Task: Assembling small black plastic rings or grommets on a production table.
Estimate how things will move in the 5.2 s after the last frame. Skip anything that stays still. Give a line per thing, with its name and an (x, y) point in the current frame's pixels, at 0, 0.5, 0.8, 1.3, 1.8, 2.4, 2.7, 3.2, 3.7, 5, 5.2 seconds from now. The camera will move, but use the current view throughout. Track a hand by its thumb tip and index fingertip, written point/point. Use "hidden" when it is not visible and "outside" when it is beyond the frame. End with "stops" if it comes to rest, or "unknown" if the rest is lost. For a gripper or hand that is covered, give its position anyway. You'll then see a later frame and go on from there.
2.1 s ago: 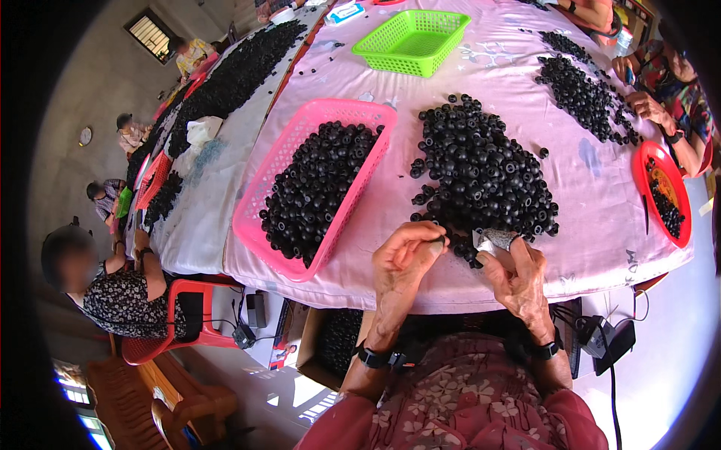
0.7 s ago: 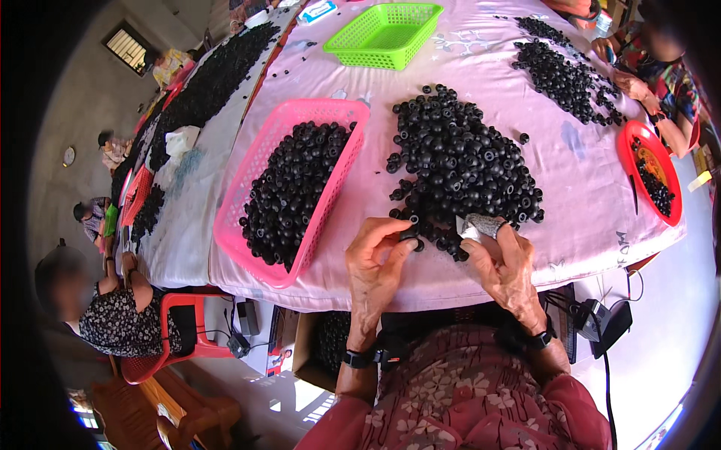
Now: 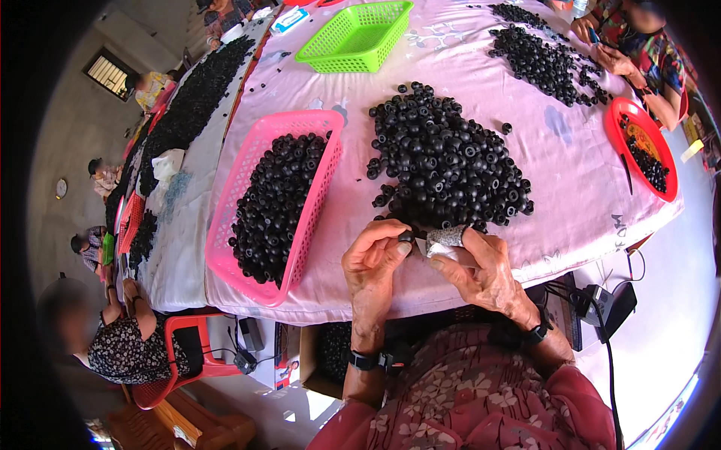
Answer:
small blade with wrapped handle: (444, 240) (441, 242) (440, 242) (453, 226) (453, 230) (453, 231) (454, 231) (451, 232) (452, 232) (444, 242) (443, 243)
small black plastic ring: (406, 236) (408, 240) (409, 240) (418, 257) (397, 244) (394, 247) (297, 243) hidden hidden hidden hidden
left hand: (407, 247)/(400, 229) (411, 252)/(404, 234) (409, 252)/(404, 234) (416, 261)/(414, 247) (402, 250)/(396, 233) (390, 246)/(392, 233) (299, 248)/(289, 239) (403, 254)/(397, 246) (411, 253)/(409, 236) (407, 249)/(404, 230) (407, 250)/(404, 231)
right hand: (435, 264)/(448, 248) (432, 266)/(446, 250) (432, 267)/(446, 251) (438, 246)/(450, 234) (444, 250)/(454, 235) (441, 252)/(455, 239) (441, 251)/(461, 246) (439, 253)/(459, 244) (441, 252)/(454, 236) (434, 267)/(449, 250) (433, 270)/(448, 253)

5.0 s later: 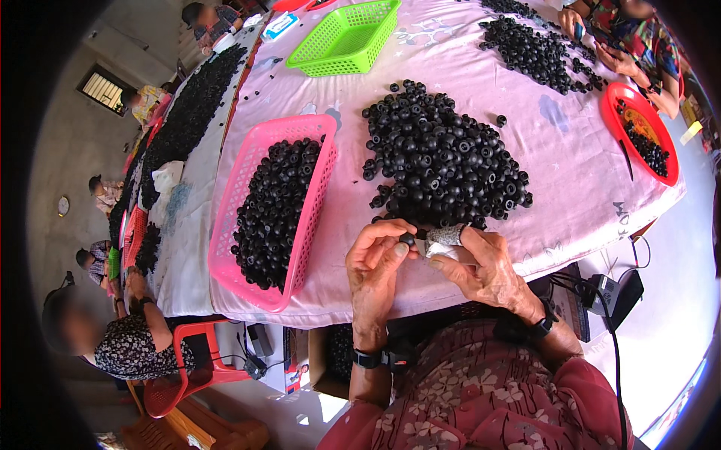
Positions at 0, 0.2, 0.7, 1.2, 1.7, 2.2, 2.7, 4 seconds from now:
small blade with wrapped handle: (443, 238) (443, 240) (442, 240) (458, 224) (448, 237) (445, 240) (444, 240) (458, 228)
left hand: (406, 247)/(402, 229) (406, 248)/(402, 230) (408, 247)/(404, 231) (404, 245)/(401, 230) (411, 247)/(401, 233) (410, 248)/(404, 236) (413, 253)/(405, 239) (263, 243)/(254, 237)
right hand: (434, 264)/(449, 247) (433, 267)/(448, 250) (434, 266)/(448, 249) (443, 247)/(454, 231) (439, 261)/(447, 239) (436, 264)/(447, 241) (435, 265)/(449, 244) (445, 249)/(455, 231)

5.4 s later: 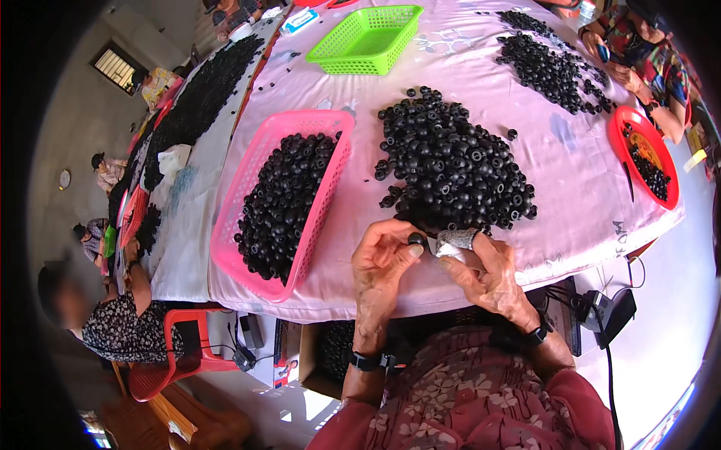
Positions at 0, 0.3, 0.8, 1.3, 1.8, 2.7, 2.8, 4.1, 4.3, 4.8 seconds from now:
small blade with wrapped handle: (454, 241) (450, 240) (449, 240) (461, 227) (460, 229) (461, 231) (460, 231) (451, 241) stops
small black plastic ring: (416, 240) (415, 235) (417, 236) (427, 255) (412, 243) (292, 224) hidden hidden hidden hidden
left hand: (418, 247)/(411, 229) (415, 244)/(409, 222) (414, 242)/(414, 227) (422, 256)/(426, 243) (416, 252)/(412, 230) (300, 232)/(289, 218) (293, 225)/(280, 215) (408, 242)/(408, 224) stops

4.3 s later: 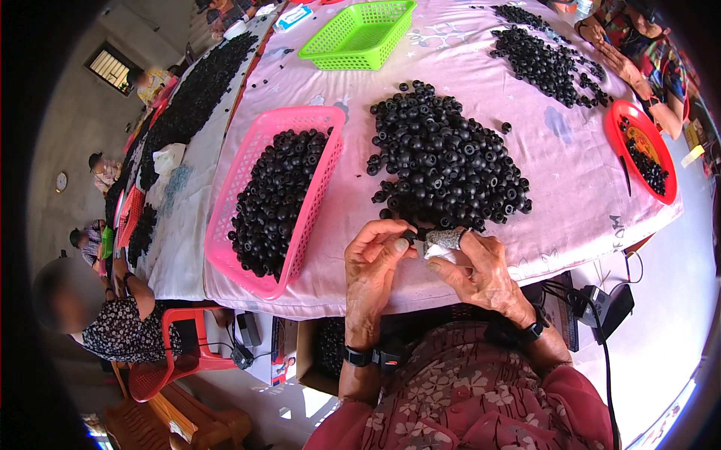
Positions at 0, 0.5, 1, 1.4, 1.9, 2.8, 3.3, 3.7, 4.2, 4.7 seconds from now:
small blade with wrapped handle: (442, 240) (440, 240) (441, 241) (452, 230) (451, 229) (450, 230) stops
small black plastic ring: (385, 214) (385, 214) (385, 214) (385, 214) (385, 214) (385, 214) (386, 216) (394, 225) (400, 231) (404, 234)
left hand: (403, 243)/(402, 225) (404, 245)/(403, 228) (405, 244)/(406, 230) (399, 247)/(401, 230) (396, 242)/(396, 226) (269, 228)/(258, 216) (384, 225)/(380, 211) (397, 235)/(392, 216) (403, 241)/(403, 221) (406, 243)/(408, 226)
right hand: (430, 266)/(453, 255) (429, 265)/(452, 254) (433, 265)/(438, 239) (440, 251)/(451, 233) (439, 252)/(453, 236) stops

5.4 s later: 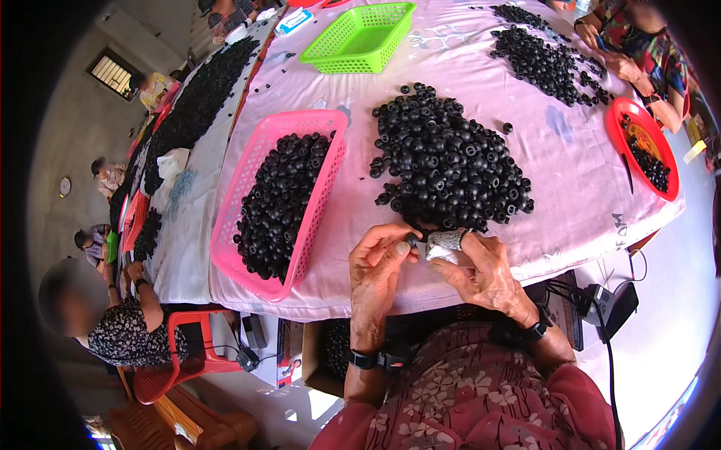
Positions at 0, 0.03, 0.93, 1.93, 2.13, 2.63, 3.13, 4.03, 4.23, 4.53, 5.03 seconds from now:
small blade with wrapped handle: (444, 241) (444, 241) (456, 222) (455, 226) (454, 228) (449, 234) (446, 237) (455, 225) (458, 222) (456, 226) (454, 227)
small black plastic ring: (410, 240) (410, 240) (422, 259) hidden hidden hidden hidden hidden hidden hidden hidden
small black plastic ring: hidden hidden hidden (400, 236) (400, 239) (408, 234) (413, 237) (416, 245) (412, 240) (402, 241) hidden
left hand: (405, 244)/(407, 228) (405, 244)/(407, 228) (412, 257)/(416, 243) (401, 245)/(402, 224) (400, 249)/(400, 232) (402, 241)/(401, 222) (411, 246)/(408, 226) (412, 250)/(410, 233) (411, 247)/(409, 225) (404, 245)/(404, 234) (278, 224)/(266, 212)
right hand: (434, 264)/(453, 252) (433, 264)/(453, 252) (442, 244)/(456, 232) (441, 248)/(458, 237) (439, 250)/(454, 234) (441, 259)/(447, 237) (435, 262)/(456, 251) (445, 245)/(453, 229) (445, 243)/(456, 226) (442, 248)/(455, 231) (439, 251)/(453, 234)

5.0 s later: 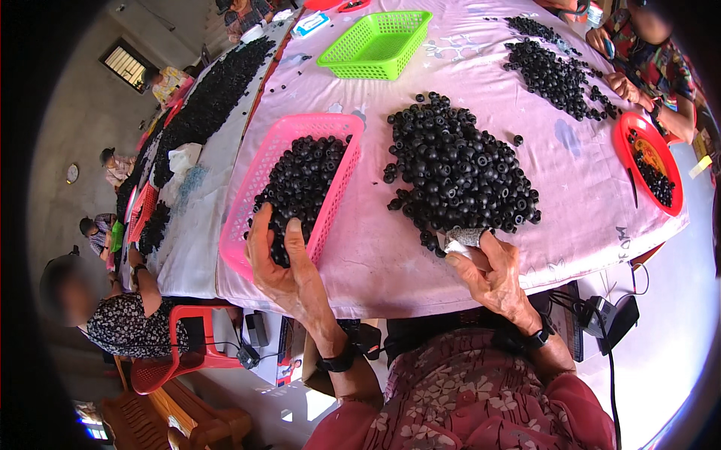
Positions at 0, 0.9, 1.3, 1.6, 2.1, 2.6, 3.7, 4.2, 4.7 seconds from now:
small blade with wrapped handle: (463, 237) (459, 239) (454, 246) (453, 246) (452, 248) (453, 246) (462, 237) (454, 244) (453, 249)
small black plastic ring: (394, 205) (398, 219) (421, 242) (422, 243) (421, 244) (420, 247) (409, 243) (417, 243) (420, 244)
left hand: (292, 227)/(280, 214) (397, 229)/(393, 214) (422, 252)/(419, 232) (423, 254)/(418, 234) (422, 254)/(418, 236) (421, 252)/(418, 238) (408, 246)/(414, 239) (407, 245)/(411, 231) (414, 248)/(414, 232)
right hand: (447, 260)/(461, 244) (448, 260)/(463, 247) (444, 269)/(456, 246) (442, 271)/(462, 258) (442, 271)/(461, 259) (441, 271)/(458, 257) (449, 258)/(465, 247) (447, 266)/(459, 250) (443, 272)/(461, 260)

